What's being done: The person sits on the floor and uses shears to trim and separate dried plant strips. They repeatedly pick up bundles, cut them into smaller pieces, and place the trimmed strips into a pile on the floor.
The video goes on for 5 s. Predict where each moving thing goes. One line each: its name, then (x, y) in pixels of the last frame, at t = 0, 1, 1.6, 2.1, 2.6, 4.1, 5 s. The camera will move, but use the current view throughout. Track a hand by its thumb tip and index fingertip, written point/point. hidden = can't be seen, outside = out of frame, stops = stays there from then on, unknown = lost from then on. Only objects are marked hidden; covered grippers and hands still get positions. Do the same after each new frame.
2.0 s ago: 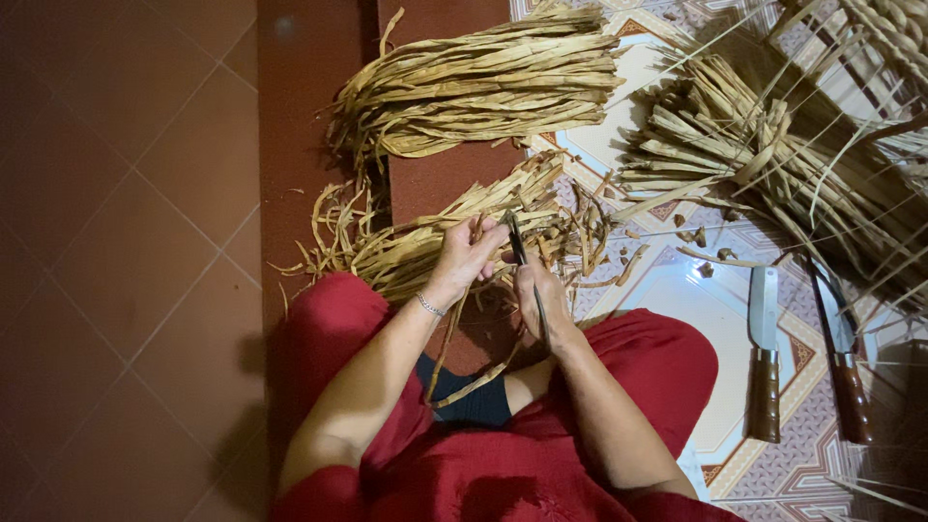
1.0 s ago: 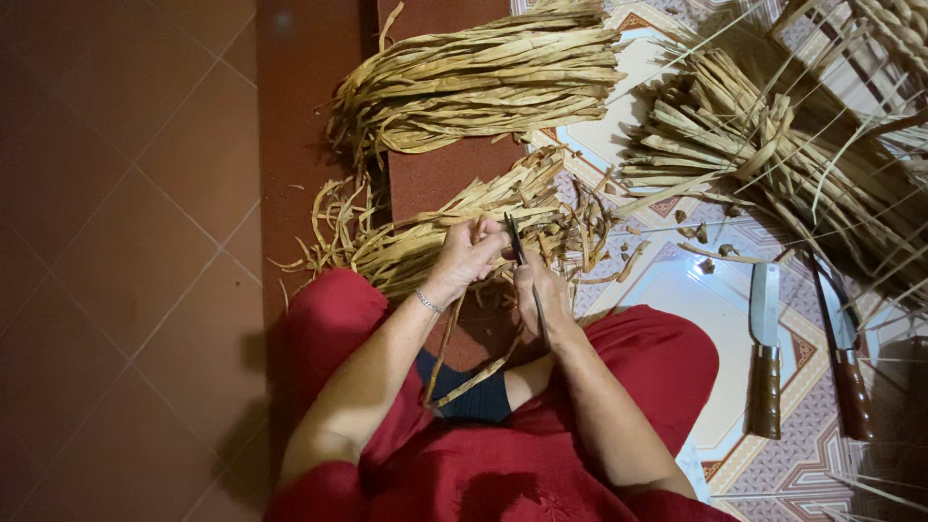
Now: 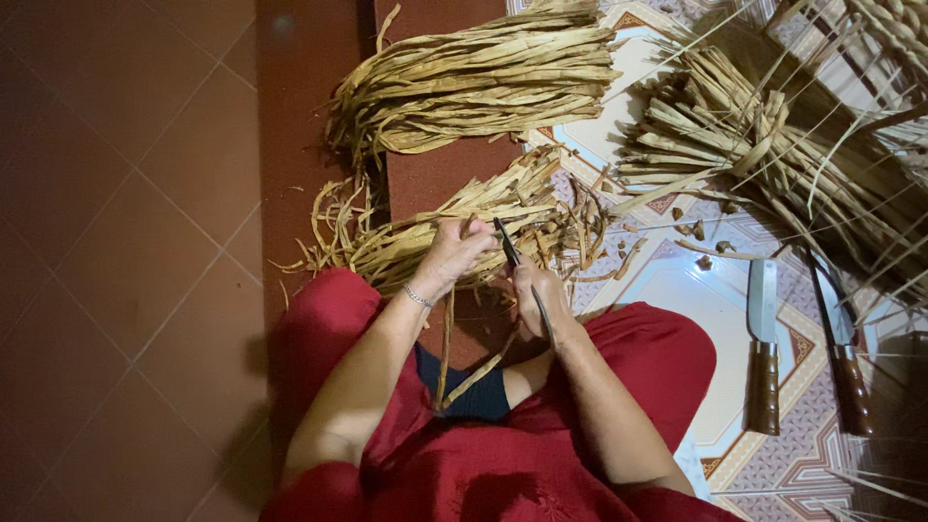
black metal shears: (515, 262) (645, 241) (600, 229) (586, 238) (534, 252) (530, 288) (492, 284)
small bunch of dried plant strips: (448, 309) (426, 304) (490, 243) (489, 224) (457, 292) (276, 191) (260, 212)
left hand: (492, 242)/(489, 245) (479, 216)/(474, 203) (496, 237)/(506, 223) (501, 203)/(499, 190) (507, 212)/(507, 217) (155, 113)/(190, 112) (104, 135)/(158, 138)
right hand: (521, 264)/(508, 264) (660, 218)/(631, 216) (582, 215)/(579, 209) (550, 237)/(564, 226) (534, 254)/(525, 230) (551, 256)/(514, 273) (499, 248)/(469, 275)

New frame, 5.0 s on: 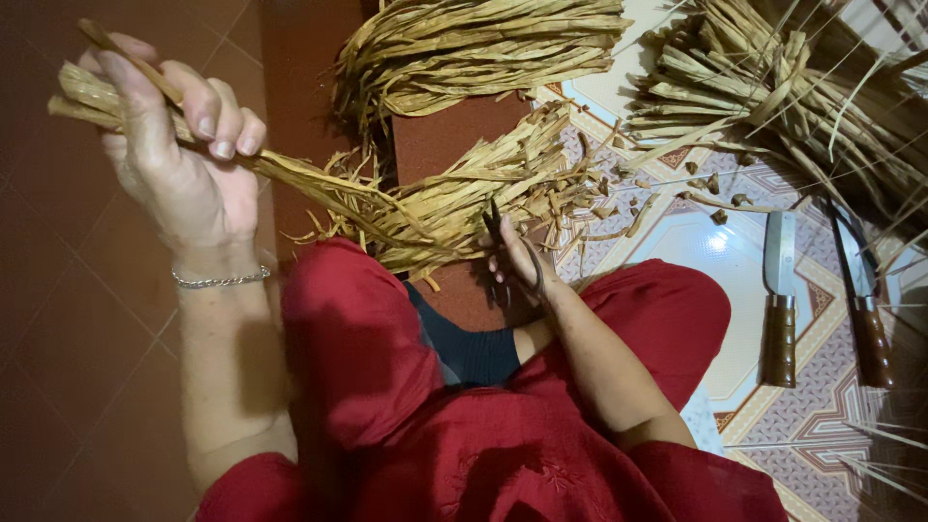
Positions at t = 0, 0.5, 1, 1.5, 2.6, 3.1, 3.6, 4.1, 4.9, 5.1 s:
black metal shears: (502, 249) (496, 262) (503, 246) (503, 296) (519, 259) (480, 262) (429, 237) (415, 232) (527, 231) (537, 224)
small bunch of dried plant strips: (268, 164) (263, 167) (241, 173) (252, 149) (188, 207) (321, 97) (405, 61) (481, 28) hidden hidden
left hand: (113, 81)/(165, 86) (97, 88)/(141, 72) (42, 95)/(84, 71) (37, 66)/(62, 76) outside (64, 40)/(44, 80) unknown
right hand: (508, 212)/(479, 242) (500, 227)/(473, 258) (517, 213)/(489, 243) (527, 264)/(485, 287) (528, 241)/(498, 258) (455, 271)/(467, 232) (403, 249)/(426, 200) (394, 234)/(427, 228) (517, 222)/(521, 245) (530, 214)/(531, 236)

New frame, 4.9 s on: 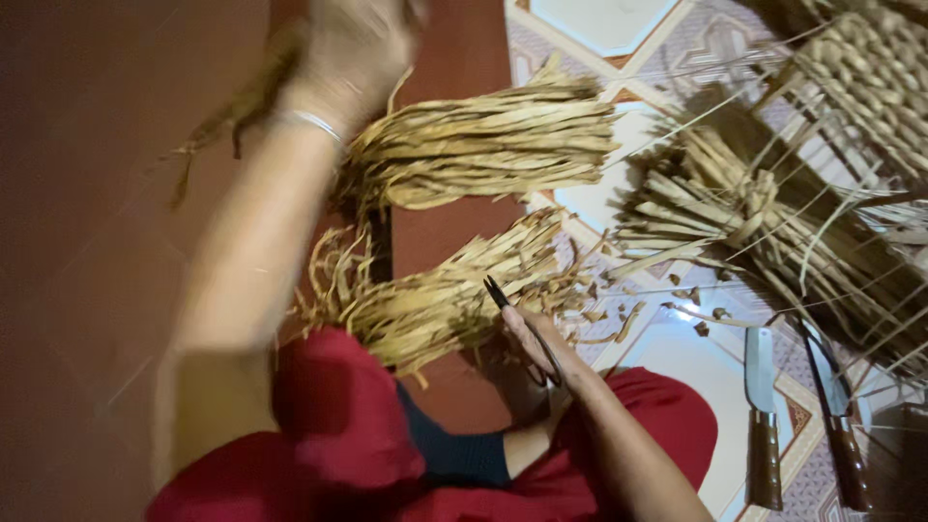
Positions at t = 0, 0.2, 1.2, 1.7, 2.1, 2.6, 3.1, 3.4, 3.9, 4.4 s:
black metal shears: (516, 320) (526, 314) (593, 282) (592, 274) (599, 275) (640, 287) (613, 284) (545, 303) stops
handful of dried plant strips: hidden hidden hidden hidden hidden hidden hidden (462, 283) (480, 289) (481, 289)
right hand: (507, 313)/(510, 333) (520, 306)/(519, 324) (580, 266)/(579, 278) (576, 260)/(578, 265) (582, 260)/(586, 266) (638, 261)/(626, 268) (616, 269)/(596, 270) (561, 295)/(532, 288) (549, 302)/(544, 290) (553, 301)/(542, 288)

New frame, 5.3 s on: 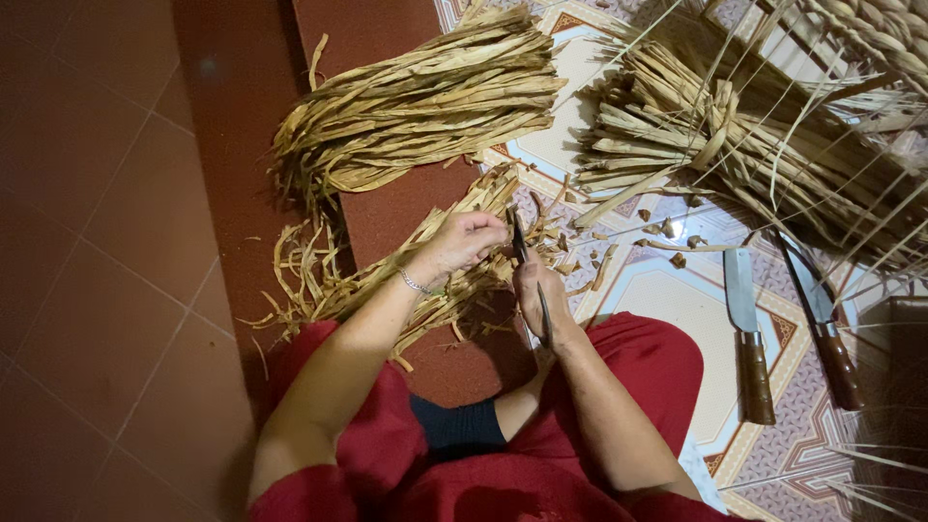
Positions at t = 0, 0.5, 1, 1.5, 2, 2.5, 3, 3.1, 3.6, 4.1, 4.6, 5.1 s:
black metal shears: (523, 261) (579, 251) (543, 249) (524, 256) (525, 259) (525, 257) (605, 241) (601, 243) (548, 244) (535, 248) (523, 256) (544, 254)
handful of dried plant strips: (450, 261) (419, 214) (422, 245) (454, 247) (458, 251) (456, 251) (441, 253) (443, 263) (459, 241) (459, 246) (460, 252) (459, 254)
left hand: (503, 232)/(506, 236) (457, 201)/(446, 196) (467, 213)/(464, 211) (503, 233)/(495, 230) (508, 236)/(503, 235) (511, 240)/(503, 239) (482, 228)/(480, 228) (487, 248)/(482, 245) (495, 237)/(488, 214) (501, 233)/(497, 228) stops
right hand: (530, 263)/(508, 250) (607, 229)/(557, 231) (540, 242)/(526, 248) (520, 254)/(516, 247) (526, 255)/(512, 255) (530, 252)/(513, 261) (647, 227)/(586, 224) (643, 226)/(584, 225) (553, 232)/(536, 239) (532, 246)/(529, 250) (524, 253)/(514, 253) (563, 243)/(523, 249)

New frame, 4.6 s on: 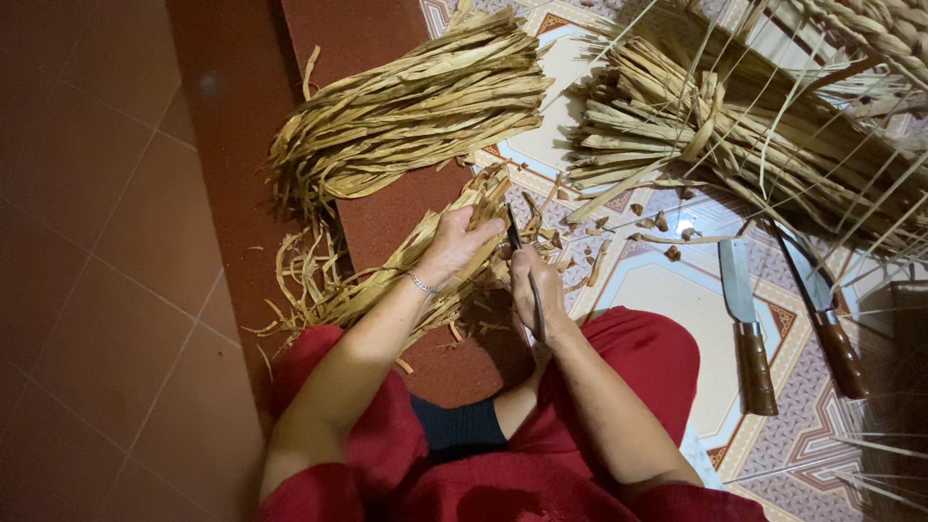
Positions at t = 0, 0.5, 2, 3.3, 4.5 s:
black metal shears: (519, 255) (539, 252) (534, 245) (514, 254) (551, 246)
handful of dried plant strips: (457, 254) (456, 256) (438, 245) (449, 249) (425, 246)
left hand: (502, 225)/(495, 225) (497, 227)/(497, 224) (490, 224)/(489, 219) (493, 223)/(493, 220) (461, 216)/(453, 208)
right hand: (519, 252)/(510, 253) (557, 241)/(519, 248) (543, 236)/(517, 243) (515, 250)/(505, 242) (570, 227)/(533, 233)

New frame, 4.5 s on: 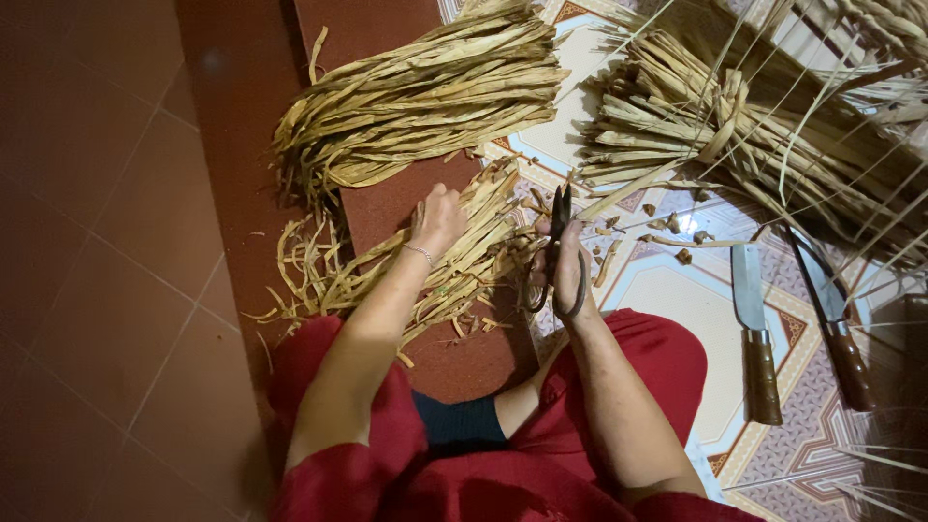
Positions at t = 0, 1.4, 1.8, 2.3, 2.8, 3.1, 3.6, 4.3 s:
black metal shears: (558, 244) (521, 248) (572, 240) (568, 240) (555, 232) (560, 232) (526, 247) (522, 246)
handful of dried plant strips: (429, 238) (456, 241) (412, 220) (426, 240) (457, 224) (463, 236) stops
left hand: (468, 208)/(459, 200) (503, 222)/(503, 212) (451, 175)/(450, 170) (465, 209)/(456, 212) (478, 231)/(472, 207) (488, 241)/(482, 212) (507, 212)/(500, 199) (505, 214)/(499, 216)
right hand: (580, 225)/(540, 229) (521, 247)/(514, 243) (599, 220)/(552, 225) (596, 216)/(550, 225) (554, 221)/(540, 234) (553, 224)/(549, 228) (521, 246)/(522, 227) (519, 250)/(515, 247)

